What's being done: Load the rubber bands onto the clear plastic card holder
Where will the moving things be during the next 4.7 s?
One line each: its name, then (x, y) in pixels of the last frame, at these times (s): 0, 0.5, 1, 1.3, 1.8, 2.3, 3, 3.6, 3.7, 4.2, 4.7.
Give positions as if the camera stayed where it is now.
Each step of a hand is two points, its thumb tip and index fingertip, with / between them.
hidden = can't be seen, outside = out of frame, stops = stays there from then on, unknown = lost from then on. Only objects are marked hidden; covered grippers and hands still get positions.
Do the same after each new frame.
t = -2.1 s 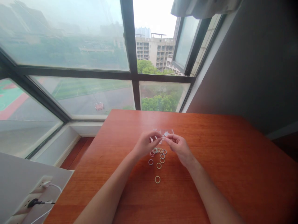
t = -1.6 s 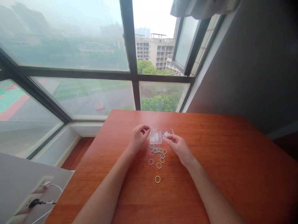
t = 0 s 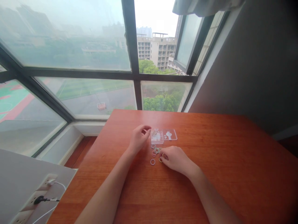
yellow rubber band: (161, 159) (161, 148) (165, 139) (166, 139) (155, 136) hidden hidden hidden hidden hidden hidden
yellow rubber band: (163, 150) (163, 150) (163, 150) (163, 150) (163, 150) (163, 150) (163, 152) (166, 140) (166, 140) (164, 142) (157, 137)
left hand: (150, 131)/(151, 130) (150, 131)/(152, 130) (164, 139)/(164, 140) (165, 141)/(165, 142) (153, 136)/(154, 138) (151, 136)/(153, 137) (150, 135)/(153, 136) (153, 136)/(154, 137) (156, 137)/(156, 138) (165, 143)/(165, 144) (156, 136)/(157, 138)
right hand: (163, 157)/(161, 159) (161, 151)/(160, 153) (167, 140)/(167, 140) (168, 140)/(167, 140) (168, 140)/(167, 141) (166, 144)/(165, 145) (166, 151)/(164, 152) (168, 141)/(167, 142) stops

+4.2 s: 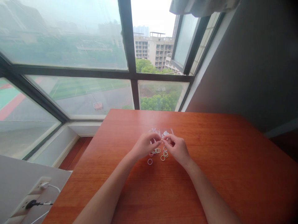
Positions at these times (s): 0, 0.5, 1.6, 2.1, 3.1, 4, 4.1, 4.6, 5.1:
yellow rubber band: (162, 141) (154, 136) hidden hidden hidden hidden hidden hidden hidden
yellow rubber band: (157, 151) (157, 151) (157, 151) (159, 151) (160, 142) (150, 135) hidden hidden hidden
left hand: (162, 142)/(162, 144) (154, 136)/(154, 138) (150, 135)/(152, 135) (150, 134)/(151, 135) (158, 140)/(158, 142) (148, 134)/(149, 135) stops
right hand: (164, 141)/(164, 142) (165, 141)/(164, 141) (161, 148)/(160, 149) (163, 149)/(162, 151) (164, 143)/(162, 143) (167, 139)/(166, 139) (167, 139)/(166, 139) (165, 142)/(163, 143) (171, 152)/(169, 154)

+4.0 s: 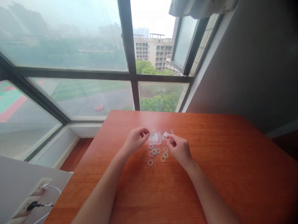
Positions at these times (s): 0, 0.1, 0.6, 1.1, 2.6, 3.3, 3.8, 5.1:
yellow rubber band: (166, 156) (166, 156) (166, 156) (166, 156) (166, 156) (166, 156) (175, 157) (160, 139)
left hand: (148, 135)/(150, 136) (149, 136)/(150, 136) (149, 135)/(151, 135) (148, 135)/(151, 135) (163, 143)/(164, 143) (158, 140)/(159, 142) (154, 136)/(155, 138) (158, 141)/(158, 143)
right hand: (168, 140)/(166, 140) (168, 140)/(166, 140) (165, 143)/(164, 143) (171, 153)/(169, 155) (166, 142)/(165, 143) (175, 151)/(174, 152) (176, 155)/(175, 157) (166, 142)/(164, 142)

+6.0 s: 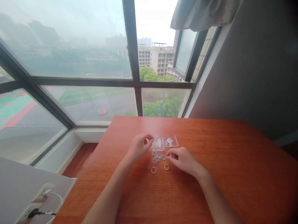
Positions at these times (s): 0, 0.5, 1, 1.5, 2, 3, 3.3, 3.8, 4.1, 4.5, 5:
yellow rubber band: (166, 167) (166, 168) (166, 150) (166, 147) (162, 146) (155, 144) hidden hidden hidden hidden hidden
pale green rubber band: (163, 157) (163, 157) (163, 157) (163, 157) (163, 157) (163, 157) (163, 157) (163, 157) (163, 158) (161, 161) (165, 170)
left hand: (151, 141)/(153, 141) (152, 140)/(154, 141) (157, 143)/(158, 144) (165, 149)/(165, 151) (160, 148)/(161, 150) (151, 141)/(153, 142) stops
right hand: (169, 157)/(167, 159) (169, 165)/(167, 168) (169, 150)/(167, 151) (170, 149)/(168, 150) (170, 149)/(168, 148) (170, 148)/(169, 148) (170, 148)/(169, 148) (169, 156)/(166, 155) (166, 158)/(163, 158) (163, 161)/(159, 161) (167, 156)/(165, 158)

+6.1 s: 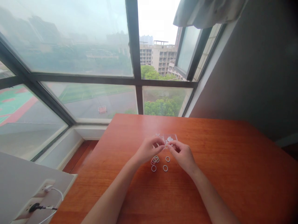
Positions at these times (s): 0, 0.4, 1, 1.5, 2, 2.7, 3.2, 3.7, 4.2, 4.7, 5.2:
pale green rubber band: (168, 159) (168, 159) (168, 159) (167, 162) (167, 157) (167, 145) (167, 144) (158, 139) hidden hidden hidden
pale green rubber band: (165, 168) (165, 168) (165, 168) (165, 168) (165, 168) (165, 168) (165, 168) (165, 168) (165, 168) (165, 168) (165, 158)
pale green rubber band: (166, 145) (164, 143) (156, 137) hidden hidden hidden hidden hidden hidden hidden hidden
left hand: (164, 147)/(165, 148) (161, 144)/(163, 146) (155, 137)/(157, 136) (153, 140)/(154, 141) (154, 142)/(154, 144) (165, 146)/(166, 146) (164, 146)/(165, 146) (157, 138)/(158, 139) (154, 137)/(156, 137) stops
right hand: (169, 146)/(168, 148) (170, 146)/(168, 146) (170, 153)/(168, 155) (170, 159)/(169, 161) (169, 156)/(168, 158) (170, 148)/(169, 148) (171, 147)/(169, 147) (169, 149)/(167, 151) (168, 152)/(166, 154) (168, 166)/(165, 167) (166, 157)/(165, 158)

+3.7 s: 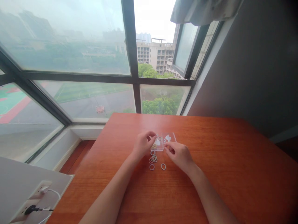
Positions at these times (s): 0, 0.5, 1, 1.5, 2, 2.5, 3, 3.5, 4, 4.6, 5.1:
pale green rubber band: (163, 167) (163, 167) (164, 166) (163, 156) (166, 143) (166, 144) (164, 141) (158, 138) hidden hidden hidden
pale green rubber band: (155, 158) (155, 158) (155, 158) (155, 158) (155, 158) (155, 158) (155, 158) (155, 158) (155, 158) (158, 158) (162, 156)
left hand: (156, 137)/(156, 138) (152, 136)/(154, 136) (152, 136)/(153, 136) (152, 137)/(154, 137) (159, 140)/(160, 140) (166, 146)/(166, 148) (160, 141)/(161, 143) (157, 137)/(158, 137) (152, 136)/(154, 136) (151, 136)/(154, 136) (153, 138)/(155, 138)
right hand: (167, 148)/(165, 149) (166, 151)/(164, 152) (166, 164)/(164, 166) (165, 156)/(164, 157) (169, 145)/(168, 146) (169, 145)/(168, 146) (170, 145)/(168, 145) (168, 146)/(166, 146) (166, 149)/(164, 150) (160, 160)/(158, 160) (165, 156)/(164, 157)

